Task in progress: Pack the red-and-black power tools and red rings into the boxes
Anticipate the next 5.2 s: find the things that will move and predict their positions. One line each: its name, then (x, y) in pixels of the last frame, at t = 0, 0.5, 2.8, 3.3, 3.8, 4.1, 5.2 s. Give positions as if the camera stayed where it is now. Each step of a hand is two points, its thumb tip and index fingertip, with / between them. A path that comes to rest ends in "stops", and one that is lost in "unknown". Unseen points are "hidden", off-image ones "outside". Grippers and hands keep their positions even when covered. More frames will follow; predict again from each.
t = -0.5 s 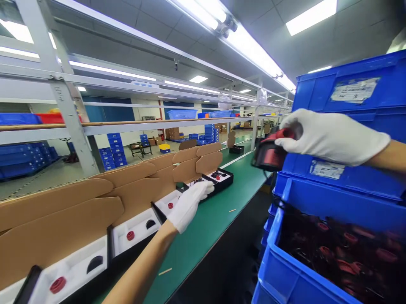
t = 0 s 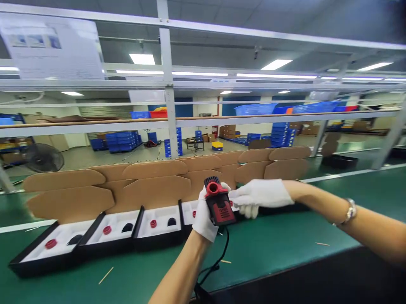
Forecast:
red-and-black power tool: (219, 203) (195, 192) (203, 207) stops
red-and-black power tool: hidden hidden hidden (358, 186) (284, 200) (256, 180) (233, 192)
left hand: (209, 186)/(224, 188) (194, 221)/(214, 234) (367, 214)/(362, 209) unknown
right hand: (232, 197)/(239, 207) (197, 187)/(192, 188) unknown

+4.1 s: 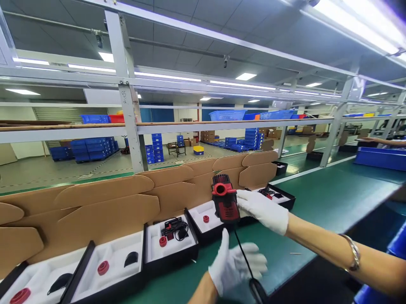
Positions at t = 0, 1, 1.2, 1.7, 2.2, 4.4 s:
red-and-black power tool: (225, 199) (208, 203) (208, 204) (206, 203) (213, 204) (207, 210)
black box with cardboard lid: (208, 220) (208, 220) (208, 220) (208, 220) (211, 218) (230, 233)
black box with cardboard lid: (278, 198) (278, 198) (278, 198) (278, 198) (269, 194) (261, 174)
left hand: (222, 226)/(254, 246) (214, 216)/(216, 220) (216, 215)/(218, 219) (203, 193)/(204, 193) (217, 206)/(211, 202) (294, 268)/(276, 251)
right hand: (231, 200)/(223, 200) (208, 198)/(208, 198) (210, 198)/(207, 199) (216, 205)/(209, 197) (265, 201)/(265, 198) unknown

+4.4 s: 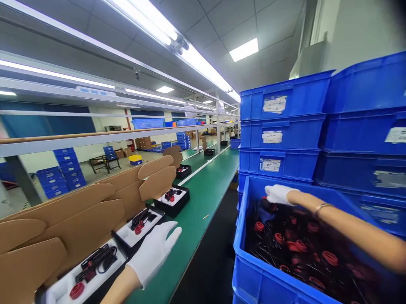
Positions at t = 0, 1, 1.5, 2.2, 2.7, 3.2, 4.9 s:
black box with cardboard lid: (140, 230) hidden hidden (99, 217) stops
left hand: (179, 228)/(176, 224) outside outside unknown

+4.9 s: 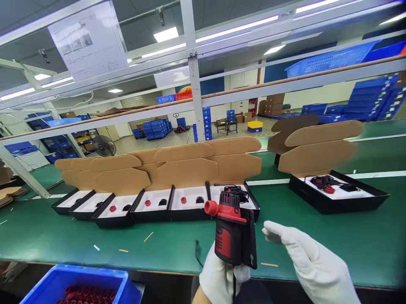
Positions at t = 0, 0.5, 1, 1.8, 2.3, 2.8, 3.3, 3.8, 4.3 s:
red-and-black power tool: (232, 230) (231, 232) (230, 234) (209, 229) (202, 215) (196, 205) (214, 226) (220, 219) (239, 221)
black box with cardboard lid: (235, 199) (235, 199) (235, 199) (232, 199) (244, 175) hidden hidden hidden (220, 165)
right hand: (281, 238)/(268, 228) (281, 249)/(269, 236) (276, 249)/(264, 236) (239, 214)/(240, 200) (249, 182)/(252, 181) (238, 162)/(235, 167) (210, 222)/(198, 221) (219, 226)/(211, 232) (236, 222)/(226, 221)

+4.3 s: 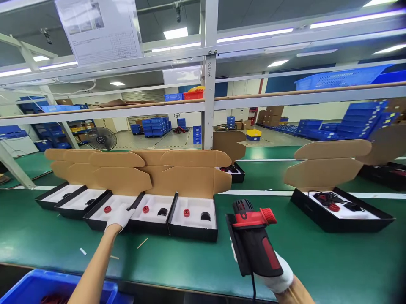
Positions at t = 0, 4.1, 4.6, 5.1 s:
red-and-black power tool: (254, 239) (224, 206) stops
black box with cardboard lid: (113, 212) hidden (139, 215) (139, 215)
left hand: (134, 209)/(132, 206) outside/(382, 281) unknown

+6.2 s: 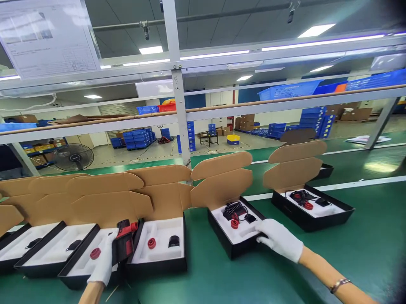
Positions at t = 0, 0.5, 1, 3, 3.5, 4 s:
red-and-black power tool: hidden (144, 237) (204, 238) (207, 216) stops
black box with cardboard lid: hidden (124, 242) (158, 236) (158, 241) (165, 242) (165, 242)
black box with cardboard lid: (159, 245) (159, 245) (159, 245) (159, 245) (159, 245) (206, 226)
black box with cardboard lid: (236, 225) (237, 210) (247, 209) hidden hidden (230, 179)
black box with cardboard lid: (58, 249) (58, 249) (58, 249) (58, 249) (73, 248) (115, 249)
black box with cardboard lid: (22, 245) (22, 245) (22, 245) (22, 245) (18, 248) (59, 254)
right hand: (261, 237)/(252, 234) (255, 220)/(247, 214) (231, 237)/(229, 244) unknown

